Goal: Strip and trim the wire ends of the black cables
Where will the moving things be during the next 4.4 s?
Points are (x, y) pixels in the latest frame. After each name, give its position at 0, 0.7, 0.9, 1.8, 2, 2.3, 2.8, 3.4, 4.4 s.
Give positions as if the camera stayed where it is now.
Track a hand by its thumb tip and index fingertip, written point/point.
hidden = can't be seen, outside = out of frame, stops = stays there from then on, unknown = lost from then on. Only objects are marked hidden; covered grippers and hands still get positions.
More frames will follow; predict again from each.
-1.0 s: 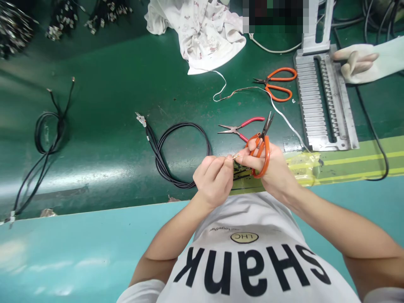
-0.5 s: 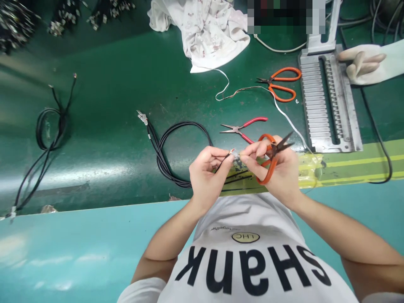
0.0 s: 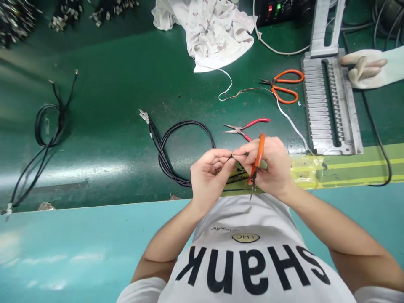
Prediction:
orange-handled scissors: (256, 166) (252, 155) (252, 154) (265, 150) (266, 149) (266, 150) (268, 144) (266, 143) (278, 155)
right hand: (239, 159)/(247, 163) (237, 156)/(241, 157) (238, 155)/(241, 157) (236, 157)/(254, 157) (237, 159)/(255, 156) (238, 159)/(255, 155) (241, 163)/(258, 151) (239, 162)/(257, 149) (246, 154)/(262, 153)

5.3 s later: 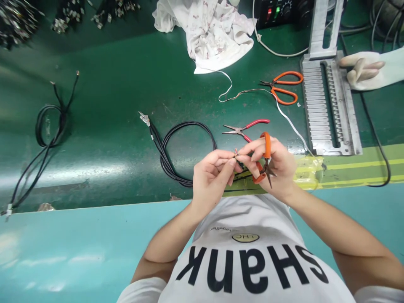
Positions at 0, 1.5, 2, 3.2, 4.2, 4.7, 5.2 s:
orange-handled scissors: (266, 160) (250, 159) (249, 161) (257, 162) (269, 148) (261, 140) (262, 143)
left hand: (238, 159)/(237, 159) (230, 162)/(235, 149) (229, 164)/(234, 149) (246, 162)/(241, 160) (248, 169)/(238, 166) (242, 168)/(243, 168) (240, 168)/(240, 168)
right hand: (242, 160)/(253, 162) (247, 163)/(257, 157) (248, 163)/(257, 161) (260, 156)/(266, 157) (249, 164)/(259, 153) (244, 164)/(254, 151) (243, 163)/(252, 153)

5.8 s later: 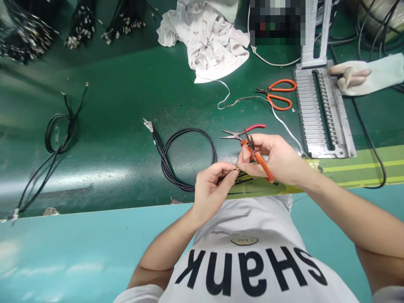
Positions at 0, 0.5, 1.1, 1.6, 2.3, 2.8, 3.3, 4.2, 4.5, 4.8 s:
orange-handled scissors: (254, 154) (255, 145) (257, 154) (246, 161) (245, 164) (248, 164) (263, 152) (256, 154) (263, 154) (272, 155)
left hand: (238, 173)/(238, 173) (233, 169)/(239, 169) (231, 163)/(236, 166) (226, 164)/(228, 160) (225, 163)/(225, 162) (226, 162)/(228, 160) (230, 163)/(235, 165) (230, 165)/(236, 169) (234, 166)/(239, 168) (237, 164)/(235, 163)
right hand: (240, 173)/(250, 161) (237, 165)/(245, 154) (241, 162)/(252, 156) (245, 160)/(254, 157) (245, 163)/(254, 164) (244, 163)/(257, 169) (243, 160)/(248, 159) (235, 162)/(240, 160) (243, 160)/(248, 159) (249, 163)/(256, 160)

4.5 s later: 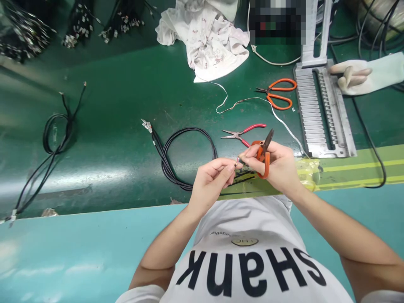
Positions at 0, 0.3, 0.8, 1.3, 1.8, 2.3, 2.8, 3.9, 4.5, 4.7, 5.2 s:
orange-handled scissors: (264, 154) (273, 155) (269, 160) (263, 156) (257, 159) (251, 163) (256, 165) (256, 163) (254, 162) (254, 159) (254, 168)
coiled black cable bundle: (186, 160) (184, 160) (186, 160) (187, 159) (187, 158) (186, 159) (186, 160) (185, 159) (182, 159) (178, 159) (173, 158)
left hand: (235, 166)/(240, 168) (238, 164)/(236, 163) (239, 169)/(239, 168) (246, 166)/(247, 159) (230, 154)/(229, 156) (229, 156)/(229, 158) (230, 162)/(230, 162) (233, 165)/(231, 168) (235, 164)/(232, 168) (238, 160)/(233, 165) (225, 147)/(221, 155)
right hand: (243, 160)/(248, 159) (250, 163)/(257, 160) (244, 168)/(257, 165) (239, 167)/(251, 160) (237, 164)/(246, 161) (231, 167)/(241, 165) (239, 168)/(244, 166) (251, 170)/(246, 165) (250, 167)/(246, 167) (254, 162)/(248, 165) (248, 168)/(247, 168)

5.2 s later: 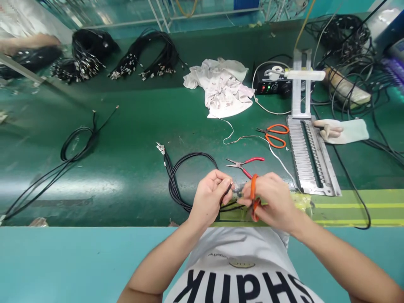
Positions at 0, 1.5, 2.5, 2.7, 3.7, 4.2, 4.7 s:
orange-handled scissors: (254, 197) (249, 189) (248, 190) (248, 190) (249, 191) (248, 193) (256, 192)
coiled black cable bundle: (192, 183) (197, 182) (198, 183) stops
left hand: (234, 178)/(229, 184) (233, 183)/(231, 186) (234, 184)/(232, 187) (233, 184)/(232, 187) (234, 184)/(232, 188) (234, 183)/(230, 187) (239, 187)/(237, 189)
right hand: (250, 197)/(249, 197) (249, 189)/(260, 191) (245, 190)/(254, 188) (246, 189)/(255, 188) (248, 189)/(258, 190) (248, 194)/(258, 196) (238, 206)/(249, 194)

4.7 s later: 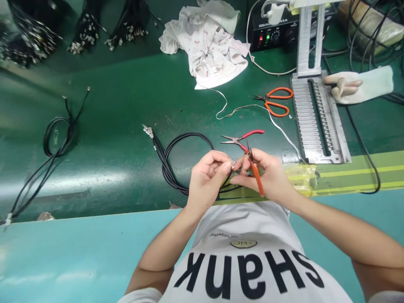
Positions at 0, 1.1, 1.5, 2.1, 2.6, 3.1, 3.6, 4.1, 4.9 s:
orange-handled scissors: (254, 167) (257, 166) (260, 165) (258, 169) (267, 154) (251, 148) (250, 152) (253, 162) (252, 164)
left hand: (233, 163)/(231, 166) (227, 167)/(225, 175) (229, 164)/(228, 170) (231, 163)/(231, 170) (241, 170)/(235, 164) (247, 177)/(246, 175) (241, 171)/(237, 173) (236, 167)/(232, 169) (236, 166)/(232, 168)
right hand: (233, 185)/(246, 171) (231, 183)/(247, 170) (233, 177)/(248, 169) (253, 179)/(263, 172) (247, 168)/(255, 161) (240, 168)/(247, 161) (236, 164)/(244, 160) (253, 162)/(261, 160) (262, 161)/(266, 165)

